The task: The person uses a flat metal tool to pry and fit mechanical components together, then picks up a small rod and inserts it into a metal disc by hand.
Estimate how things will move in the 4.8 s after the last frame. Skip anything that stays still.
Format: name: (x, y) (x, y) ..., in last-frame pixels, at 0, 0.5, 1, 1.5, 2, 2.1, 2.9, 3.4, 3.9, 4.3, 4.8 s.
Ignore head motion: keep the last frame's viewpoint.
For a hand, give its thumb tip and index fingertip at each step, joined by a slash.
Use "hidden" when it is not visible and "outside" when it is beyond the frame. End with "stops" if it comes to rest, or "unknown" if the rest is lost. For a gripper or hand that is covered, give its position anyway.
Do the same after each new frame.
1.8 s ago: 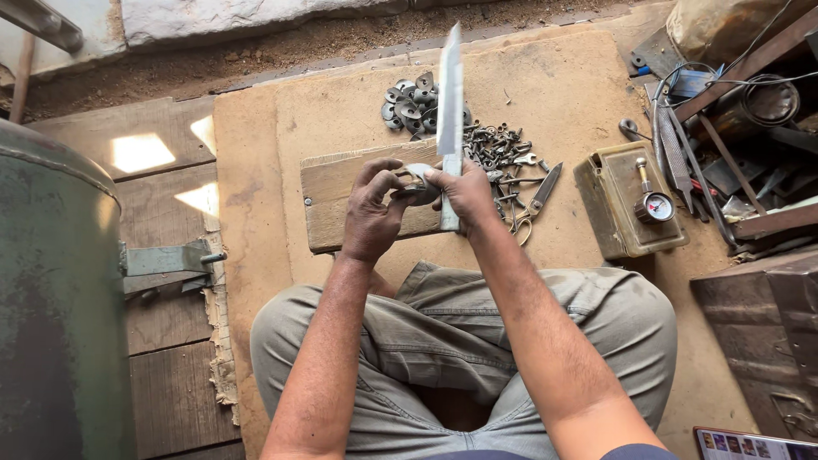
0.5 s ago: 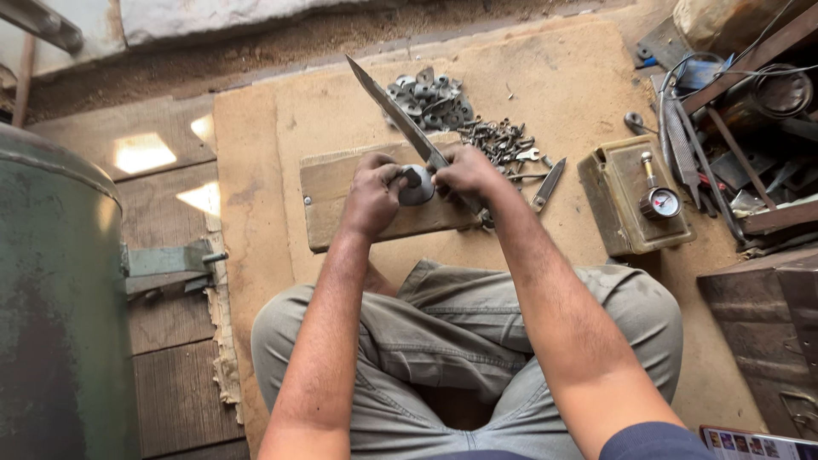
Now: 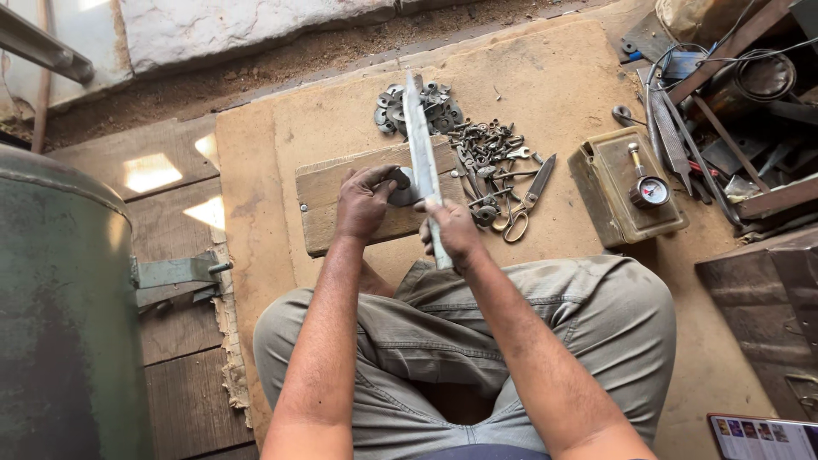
long flat metal file: (424, 169) (420, 169) (416, 165) (417, 170) (424, 220) (427, 230) (413, 184) (416, 214) (414, 214) (406, 188) (408, 187)
left hand: (394, 182)/(396, 168) (393, 181)/(398, 172) (393, 182)/(397, 172) (395, 183)/(399, 176) (393, 182)/(395, 176) (393, 181)/(395, 176) (394, 184)/(394, 178) (391, 182)/(390, 179) (387, 180)/(389, 175) (382, 175)/(383, 170) (388, 164)/(380, 172)
right hand: (430, 200)/(416, 207) (425, 195)/(419, 195) (422, 190)/(418, 194) (415, 199)/(412, 199) (422, 258)/(420, 259) (429, 269)/(429, 273) (413, 210)/(410, 213) (416, 249)/(413, 251) (414, 246)/(418, 251) (411, 216)/(414, 223) (413, 221)/(419, 228)

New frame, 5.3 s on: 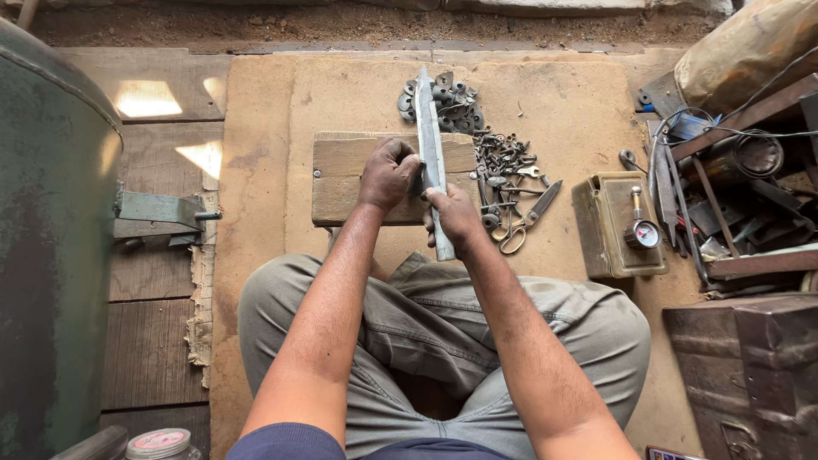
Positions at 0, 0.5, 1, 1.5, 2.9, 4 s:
long flat metal file: (432, 162) (432, 167) (434, 220) (423, 162) (422, 171) (430, 200)
right hand: (429, 191)/(425, 196) (427, 198)/(427, 204) (431, 263)/(435, 270) (426, 200)/(438, 205) (430, 217)/(442, 219) (444, 255)/(456, 251)

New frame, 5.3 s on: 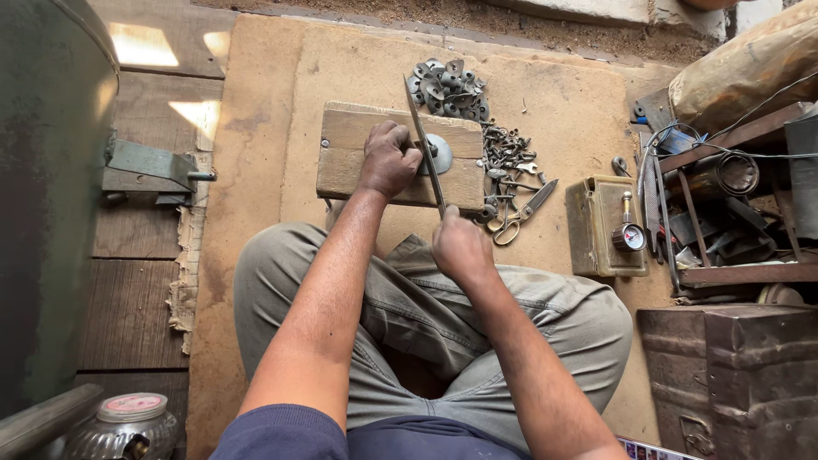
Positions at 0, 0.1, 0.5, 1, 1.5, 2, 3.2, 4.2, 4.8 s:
long flat metal file: (431, 171) (430, 166) (444, 160) (443, 189) (444, 183) (445, 183) (457, 193) (459, 210) (468, 181)
left hand: (410, 151)/(406, 152) (410, 150)/(407, 152) (409, 149)/(406, 151) (410, 150)/(407, 152) (414, 154)/(408, 155) (414, 154)/(413, 147) (408, 166)/(408, 157) stops
right hand: (443, 222)/(451, 224) (442, 219)/(451, 219) (455, 223)/(464, 226) (460, 244)/(468, 247) (460, 229)/(469, 231) (460, 231)/(470, 231) (475, 250)/(488, 250) (489, 252)/(495, 256) (473, 232)/(475, 240)

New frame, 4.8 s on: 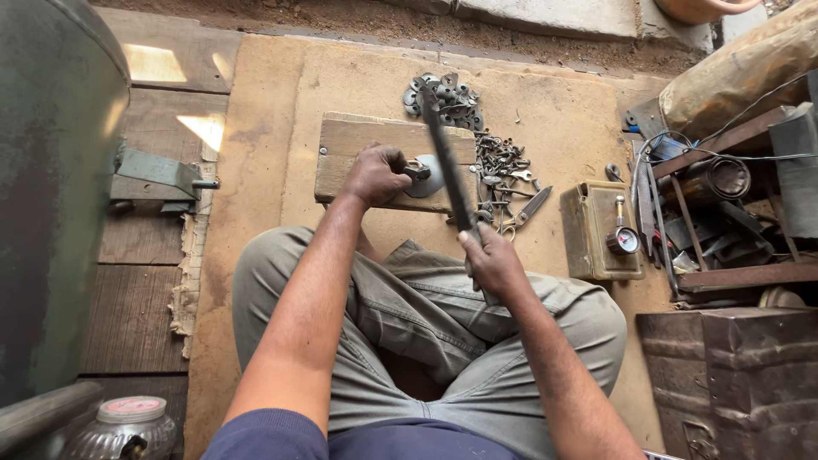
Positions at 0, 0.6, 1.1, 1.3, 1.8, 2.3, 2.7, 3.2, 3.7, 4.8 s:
long flat metal file: (454, 185) (446, 177) (448, 169) stops
large grey metal disc: (424, 175) (425, 158) (447, 155) (458, 152) (449, 152) (446, 146) (386, 113) (391, 144) (384, 131) (504, 215)
bent brass rod with fitting: (412, 170) (407, 151) (423, 129) (430, 128) (432, 139) (443, 142) (473, 136) (414, 168) (418, 160) (428, 173)
left hand: (401, 180)/(400, 174) (400, 165)/(402, 154) (413, 148)/(424, 134) (422, 146)/(427, 124) (414, 135)/(421, 133) (421, 119)/(437, 144) (354, 94)/(377, 117) (365, 103)/(389, 113) (371, 111)/(386, 104) (415, 159)/(404, 154)
right hand: (462, 235)/(464, 244) (453, 184)/(461, 173) (459, 134)/(450, 123) (470, 141)/(459, 126) (448, 152)/(441, 149) (434, 149)/(430, 156) (481, 153)/(477, 157) (416, 177)/(422, 176) (432, 151)/(430, 142) (521, 201)/(525, 205)

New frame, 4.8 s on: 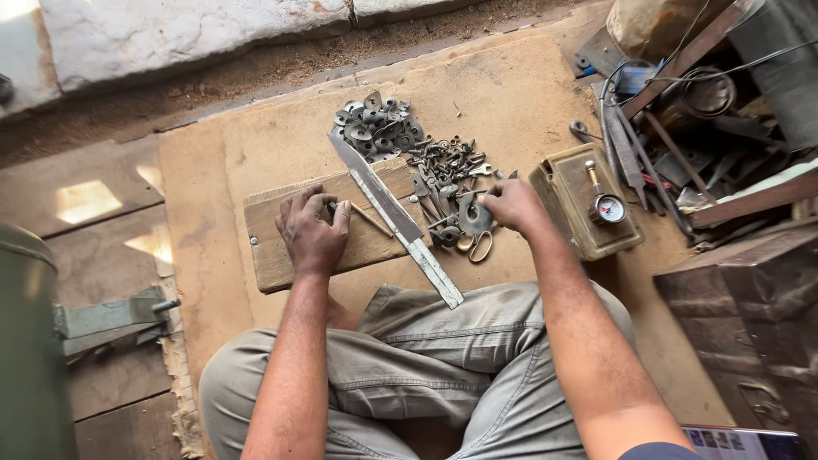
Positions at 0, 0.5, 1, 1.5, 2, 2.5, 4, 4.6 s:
long flat metal file: (397, 218) (397, 218) (397, 218) (397, 218) (397, 218) (397, 218) (395, 199) (421, 178)
large grey metal disc: (474, 212) (383, 128) stops
bent brass rod with fitting: (366, 216) (353, 212) (338, 201) (369, 185) (496, 224) (474, 218) stops
left hand: (347, 206)/(334, 203) (335, 201)/(324, 197) (317, 196)/(308, 184) (351, 187)/(343, 178) (325, 181)/(314, 173) (315, 180)/(306, 172) (321, 208)/(326, 207) (370, 227)/(380, 219)
right hand: (481, 200)/(489, 201) (483, 136)/(479, 142) (458, 180)/(459, 179) (393, 193)/(391, 185) (483, 196)/(489, 194) (404, 186)/(397, 178) (436, 260)/(440, 256) (426, 248)/(415, 261)

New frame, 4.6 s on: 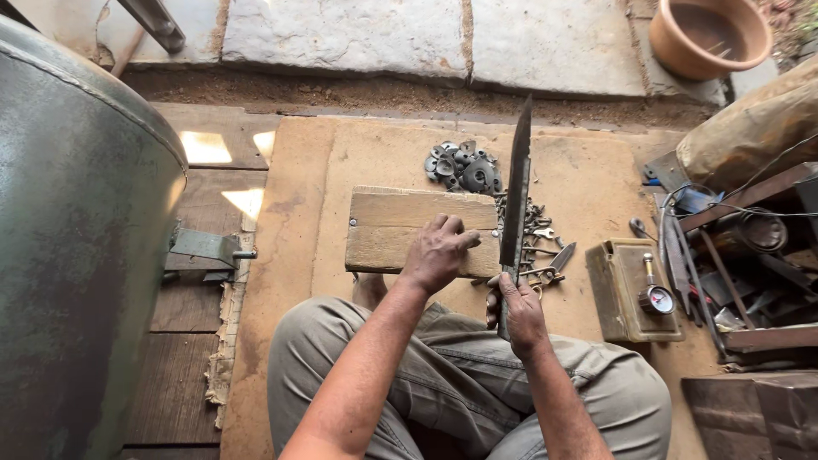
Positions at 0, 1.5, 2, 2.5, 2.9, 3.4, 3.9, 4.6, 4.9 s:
long flat metal file: (514, 217) (496, 206) (484, 200) (481, 196) (479, 192) (481, 189) (481, 193) (478, 203) (478, 225)
left hand: (464, 243)/(473, 240) (469, 216)/(459, 221) (471, 219)/(462, 220) (473, 220)/(463, 221) (473, 218)/(465, 217) (472, 217)/(465, 215) (471, 217)/(464, 214) (467, 210)/(460, 214) (465, 209)/(459, 218)
right hand: (506, 275)/(492, 285) (495, 242)/(502, 224) (481, 233)/(504, 197) (478, 234)/(501, 200) (475, 232)/(489, 221) (477, 228)/(492, 223) (481, 230)/(495, 224) (475, 242)/(489, 238) (476, 281)/(490, 281)

